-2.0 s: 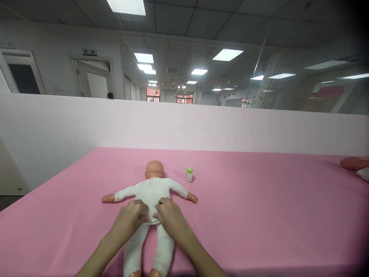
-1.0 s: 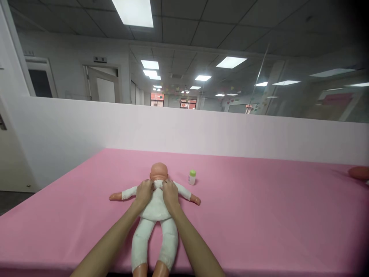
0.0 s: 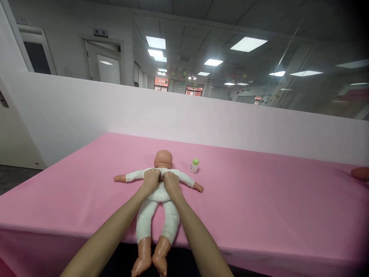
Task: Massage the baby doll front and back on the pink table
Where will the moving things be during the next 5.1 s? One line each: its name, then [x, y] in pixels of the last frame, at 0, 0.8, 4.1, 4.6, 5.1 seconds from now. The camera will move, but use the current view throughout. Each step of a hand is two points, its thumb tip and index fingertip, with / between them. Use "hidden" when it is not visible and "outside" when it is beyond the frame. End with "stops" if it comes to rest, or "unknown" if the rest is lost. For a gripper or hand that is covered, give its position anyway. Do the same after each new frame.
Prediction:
left hand: [158, 176]/[158, 180] [155, 180]/[156, 187] [155, 176]/[157, 182] [158, 182]/[156, 190] [156, 188]/[156, 195]

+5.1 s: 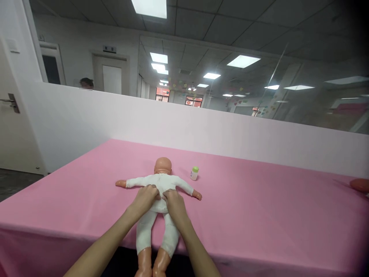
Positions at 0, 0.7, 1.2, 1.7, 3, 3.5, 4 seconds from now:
left hand: [157, 194]/[156, 201] [157, 192]/[158, 197] [160, 201]/[157, 206] [155, 178]/[157, 179] [158, 184]/[157, 187] [158, 188]/[157, 195] unknown
right hand: [166, 196]/[162, 202] [166, 194]/[164, 198] [165, 200]/[162, 206] [167, 178]/[164, 179] [165, 185]/[165, 187] [165, 189]/[161, 193] unknown

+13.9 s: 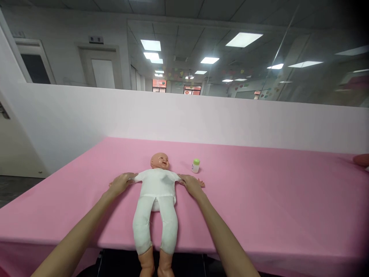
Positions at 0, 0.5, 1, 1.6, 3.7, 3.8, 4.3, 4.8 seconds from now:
left hand: [135, 180]/[140, 177] [158, 152]/[159, 156] [157, 152]/[161, 160] [184, 147]/[185, 148] unknown

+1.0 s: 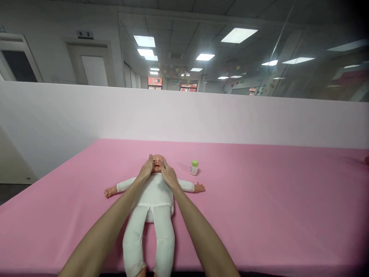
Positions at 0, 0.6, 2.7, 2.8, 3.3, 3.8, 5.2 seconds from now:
left hand: [151, 154]/[157, 162] [181, 148]/[182, 149] unknown
right hand: [161, 159]/[163, 158] [190, 156]/[186, 159] [129, 239]/[145, 196] [145, 222]/[156, 191] [163, 176]/[163, 169] [163, 156]/[165, 155] [161, 157]/[160, 159]

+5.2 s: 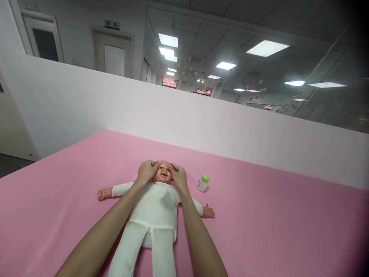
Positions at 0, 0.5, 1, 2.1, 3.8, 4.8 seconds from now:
left hand: [161, 162]/[160, 167] [163, 163]/[161, 168] [163, 169]/[160, 171] [158, 179]/[158, 174] unknown
right hand: [169, 164]/[166, 166] [167, 165]/[166, 166] [165, 174]/[166, 165] [166, 182]/[167, 164] [184, 196]/[187, 206] [207, 191]/[204, 192]

